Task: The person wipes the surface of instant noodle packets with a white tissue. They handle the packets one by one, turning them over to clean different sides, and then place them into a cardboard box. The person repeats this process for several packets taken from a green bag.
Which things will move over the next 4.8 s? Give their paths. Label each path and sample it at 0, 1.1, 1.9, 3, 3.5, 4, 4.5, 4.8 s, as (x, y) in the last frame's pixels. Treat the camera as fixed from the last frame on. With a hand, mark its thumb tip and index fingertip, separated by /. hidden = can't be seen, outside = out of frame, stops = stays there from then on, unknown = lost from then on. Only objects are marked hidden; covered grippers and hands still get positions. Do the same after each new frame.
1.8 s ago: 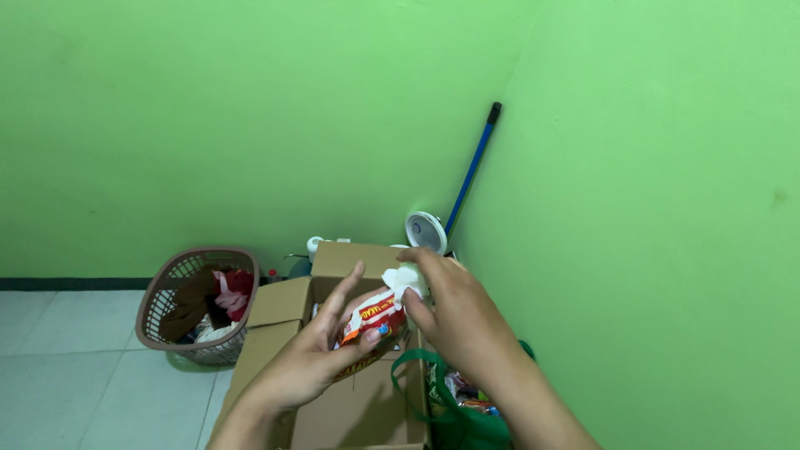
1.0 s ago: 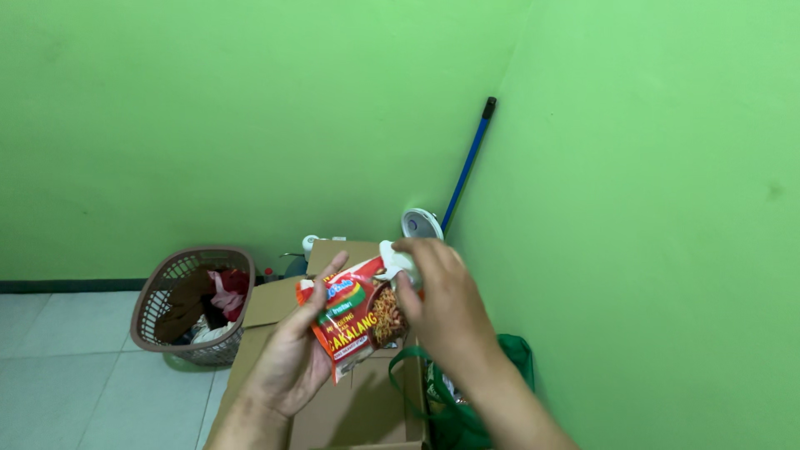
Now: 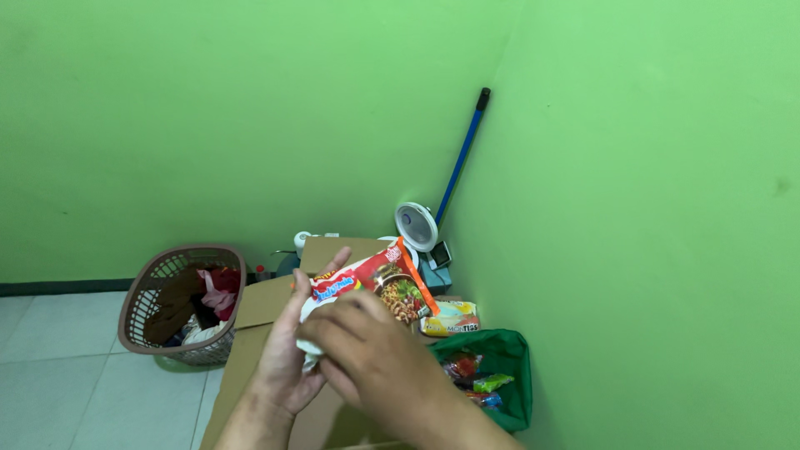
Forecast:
red instant noodle packet: (371, 288) (349, 296) (352, 281) (374, 284) (350, 302) (363, 313) (359, 309) (353, 314)
crumpled white tissue: (310, 337) (405, 264) (365, 308) (326, 320) (372, 319) (401, 242) (414, 262) (369, 271)
left hand: (296, 272)/(349, 254) (276, 269)/(332, 247) (277, 276)/(327, 253) (302, 272)/(353, 245) (281, 268)/(342, 244) (290, 270)/(350, 253) (344, 293)/(347, 252) (378, 321)/(337, 238)
right hand: (323, 368)/(304, 332) (411, 285)/(406, 260) (372, 359)/(362, 318) (332, 366)/(317, 329) (383, 334)/(387, 304) (411, 248)/(417, 224) (426, 273)/(429, 251) (383, 287)/(385, 256)

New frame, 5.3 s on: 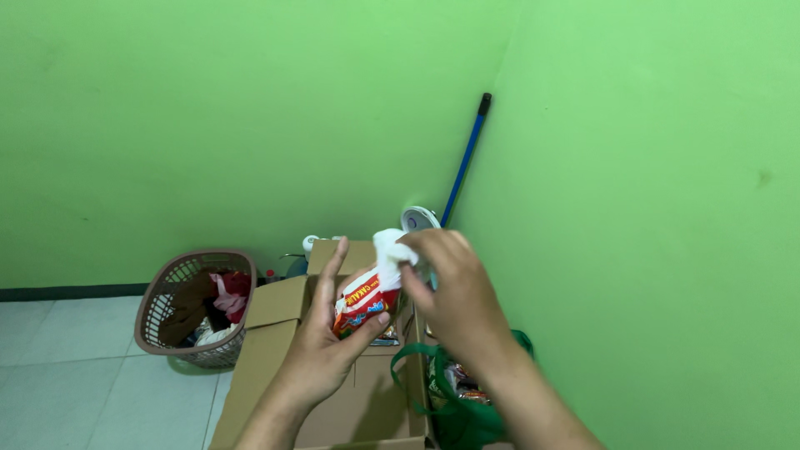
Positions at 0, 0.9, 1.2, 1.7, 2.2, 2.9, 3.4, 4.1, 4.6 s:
red instant noodle packet: (366, 304) (344, 289) (347, 278) (345, 277) (353, 321) (364, 290) (384, 278) (407, 260) (419, 256)
crumpled white tissue: (392, 256) (390, 276) (345, 320) (337, 324) (373, 262) (329, 276) (347, 271) (383, 249) (353, 252)
left hand: (384, 319)/(343, 241) (315, 276)/(328, 242) (308, 269)/(327, 240) (305, 269)/(325, 243) (340, 283)/(345, 249) (297, 267)/(333, 247) (317, 266)/(349, 244) (351, 234)/(388, 221) (321, 246)/(347, 228)
right hand: (402, 267)/(406, 242) (399, 302)/(400, 271) (360, 363)/(353, 325) (354, 370)/(344, 332) (382, 287)/(392, 252) (362, 359)/(377, 290) (342, 343)/(394, 274) (384, 303)/(422, 242) (413, 279)/(428, 251)

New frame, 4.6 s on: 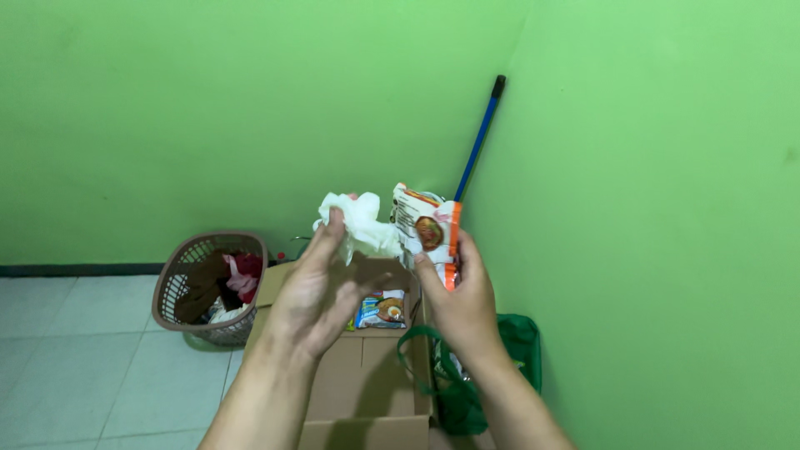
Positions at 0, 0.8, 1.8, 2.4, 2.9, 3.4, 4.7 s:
red instant noodle packet: (426, 233) (370, 239) (415, 262) (400, 257) (384, 261) (380, 242) (428, 240)
crumpled white tissue: (361, 225) (448, 242) (392, 221) (359, 228) (345, 209) (326, 218) (448, 282)
left hand: (330, 217)/(356, 202) (439, 263)/(435, 225) (391, 247)/(386, 213) (361, 242)/(352, 213) (345, 226)/(337, 196) (326, 234)/(321, 207) (445, 301)/(445, 270)
right hand: (420, 254)/(435, 228) (467, 258)/(425, 240) (461, 249)/(413, 242) (454, 254)/(414, 244) (432, 259)/(399, 247) (433, 249)/(398, 231) (484, 236)/(439, 221)

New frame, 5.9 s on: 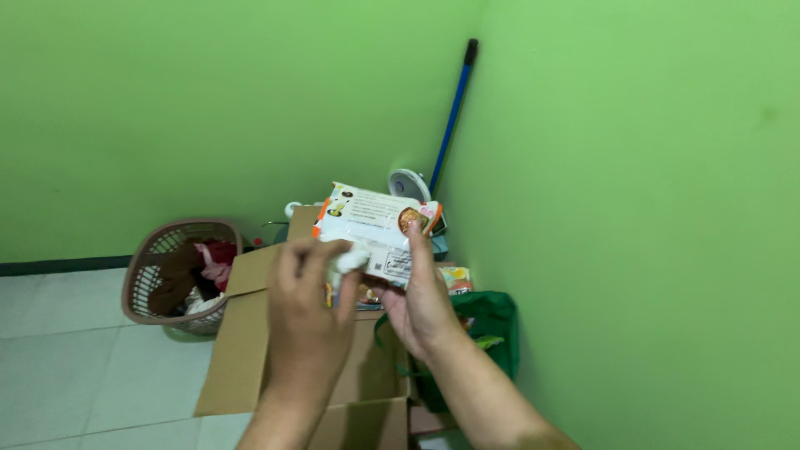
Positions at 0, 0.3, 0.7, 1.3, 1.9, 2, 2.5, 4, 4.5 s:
red instant noodle packet: (378, 231) (379, 241) (372, 245) (373, 263) (384, 280) (392, 278) (398, 285) (405, 253) (352, 252)
crumpled white tissue: (350, 261) (323, 244) (327, 244) (326, 247) (350, 267) (363, 277) (362, 274) (353, 273) (335, 316)
left hand: (354, 274)/(344, 245) (328, 256)/(318, 227) (330, 258)/(324, 230) (327, 260)/(325, 234) (352, 282)/(349, 255) (365, 287)/(360, 261) (362, 288)/(355, 262) (352, 295)/(352, 268) (341, 324)/(339, 298)
right hand: (423, 224)/(381, 217) (425, 228)/(376, 222) (424, 239)/(377, 225) (432, 268)/(390, 245) (438, 267)/(392, 253) (442, 262)/(396, 249) (449, 266)/(401, 262) (452, 253)/(413, 232) (403, 254)/(364, 238)

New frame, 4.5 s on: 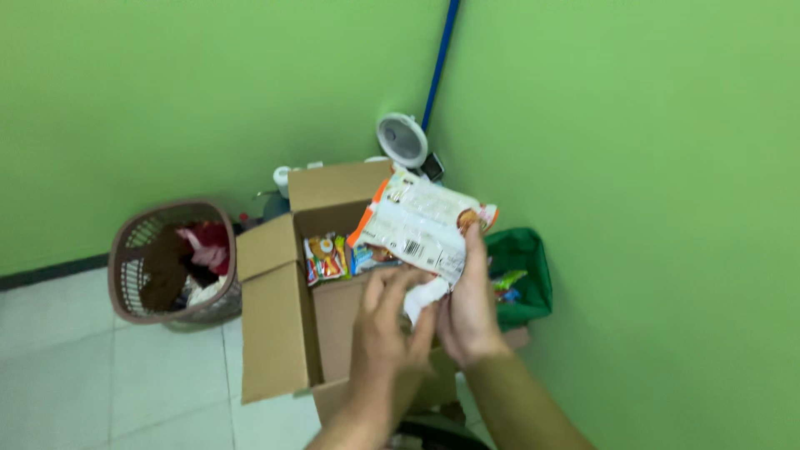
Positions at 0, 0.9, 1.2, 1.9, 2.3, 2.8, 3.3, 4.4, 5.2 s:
red instant noodle packet: (420, 228) (402, 261) (406, 260) (404, 279) (416, 259) (421, 268) (432, 237) (383, 224) (380, 241)
crumpled white tissue: (424, 297) (371, 249) (364, 243) (346, 239) (356, 255) (351, 240) (364, 256) hidden hidden
left hand: (430, 304)/(425, 278) (378, 257)/(371, 234) (373, 252)/(361, 234) (357, 239)/(340, 226) (363, 260)/(359, 255) (366, 242)/(353, 237) (382, 263)/(366, 250) (370, 235)/(383, 225) (337, 246)/(379, 229)
right hand: (479, 221)/(429, 211) (443, 254)/(420, 239) (455, 249)/(421, 241) (457, 257)/(416, 257) (475, 236)/(431, 235) (474, 244)/(431, 244) (484, 219)/(446, 215) (402, 293)/(398, 225) (410, 265)/(400, 241)

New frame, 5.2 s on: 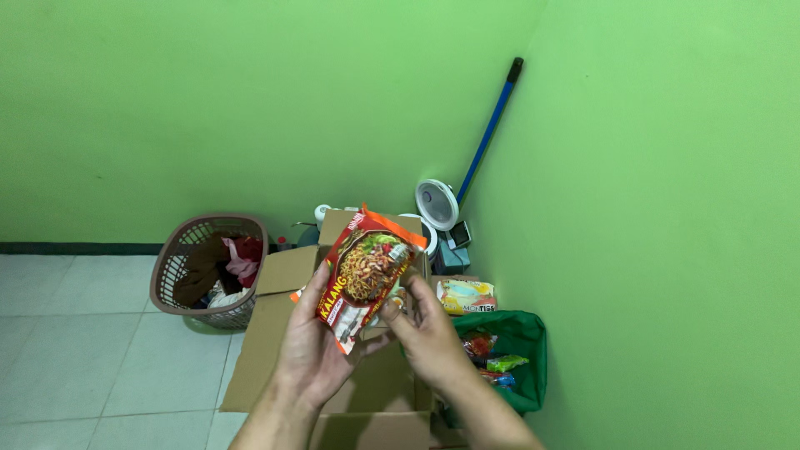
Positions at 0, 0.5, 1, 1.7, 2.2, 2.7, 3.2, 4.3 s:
red instant noodle packet: (362, 275) (355, 283) (355, 283) (354, 306) (356, 276) (347, 246) (354, 254) (356, 279)
crumpled white tissue: hidden (387, 275) (441, 257) (367, 279) (448, 270) (433, 286) (385, 294) (378, 294)
left hand: (319, 271)/(365, 264) (322, 276)/(359, 275) (334, 283)/(353, 282) (370, 316)/(350, 273) (353, 284)/(336, 272) (322, 233)/(335, 236) (336, 257)/(349, 259) (349, 298)/(354, 300)
right hand: (386, 305)/(385, 279) (386, 286)/(386, 260) (434, 260)/(438, 234) (367, 295)/(367, 270) (451, 256)/(436, 249) (418, 248)/(412, 242) (373, 262)/(376, 264) (366, 276)/(370, 275)

